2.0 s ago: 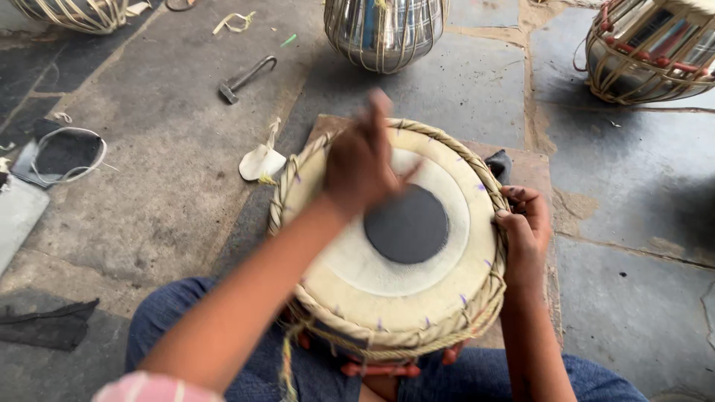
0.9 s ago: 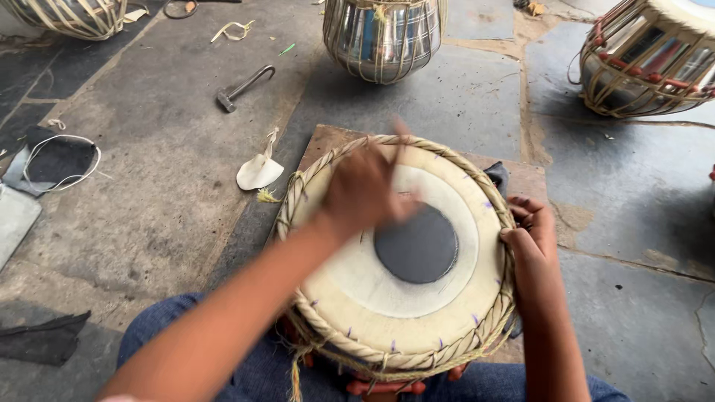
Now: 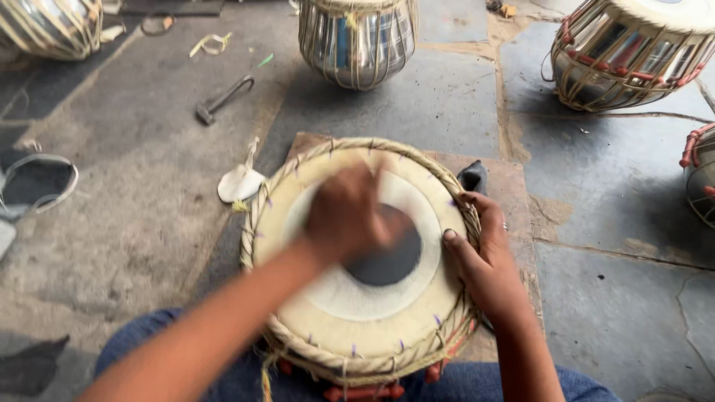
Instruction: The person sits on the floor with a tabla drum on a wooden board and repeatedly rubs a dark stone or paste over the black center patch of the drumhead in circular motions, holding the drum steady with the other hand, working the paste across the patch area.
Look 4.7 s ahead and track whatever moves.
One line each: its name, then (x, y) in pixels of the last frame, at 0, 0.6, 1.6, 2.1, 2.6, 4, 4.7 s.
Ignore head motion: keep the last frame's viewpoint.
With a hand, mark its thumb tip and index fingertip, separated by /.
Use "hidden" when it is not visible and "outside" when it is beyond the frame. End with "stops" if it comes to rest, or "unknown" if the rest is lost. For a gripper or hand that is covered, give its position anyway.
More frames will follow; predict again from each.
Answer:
tabla drum with cream head and black center patch: (361, 259) (367, 260) (343, 253) (357, 254) (369, 266) stops
left hand: (408, 221)/(384, 164) (404, 212)/(377, 160) (383, 182)/(347, 138) (401, 162)/(370, 117) (461, 273)/(447, 193) (465, 267)/(449, 186) (444, 275)/(416, 212)
right hand: (452, 233)/(468, 196) (462, 229)/(472, 197) (458, 243)/(464, 218) (474, 233)/(476, 210) (476, 219)/(474, 200) (480, 220)/(480, 204) (483, 222)/(482, 204)

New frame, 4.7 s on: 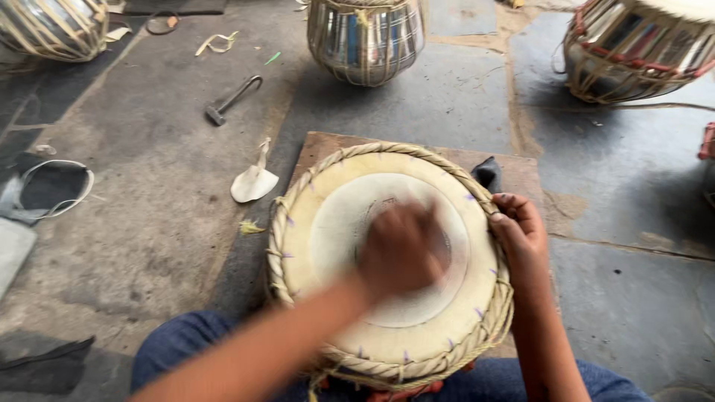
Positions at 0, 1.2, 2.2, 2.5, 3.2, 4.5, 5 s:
tabla drum with cream head and black center patch: (389, 264) (398, 270) (401, 275) (406, 277) (406, 278) (413, 294) (416, 291)
smooth black polishing stone: hidden (427, 278) (439, 196) (442, 173) (453, 176) (602, 262) (608, 266)
left hand: (463, 273)/(435, 211) (356, 197)/(342, 160) (352, 214)/(327, 171) (354, 216)/(326, 170) (361, 218)/(326, 166) (352, 297)/(315, 194) (337, 263)/(299, 181)
right hand: (499, 219)/(498, 201) (417, 257)/(442, 261) (391, 227)/(410, 230) (432, 176)/(449, 149) (434, 192)/(431, 176) (655, 216)/(594, 203) (650, 203)/(595, 214)

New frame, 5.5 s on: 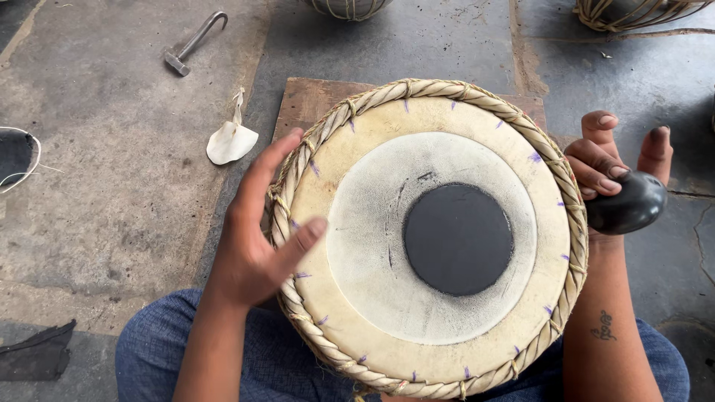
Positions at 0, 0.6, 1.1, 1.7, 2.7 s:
tabla drum with cream head and black center patch: (428, 239) (417, 240) (414, 240) (405, 220) (404, 222)
smooth black polishing stone: (626, 203) (621, 206) (617, 204) (577, 195) (465, 276)
left hand: (338, 231)/(297, 137) (429, 350)/(436, 322) (492, 312)/(475, 216) (461, 244)/(452, 158) (477, 238)/(456, 225)
right hand: (668, 133)/(614, 145) (661, 139)/(613, 148) (658, 135)/(608, 147) (600, 141)/(566, 143) (559, 149)/(593, 113)

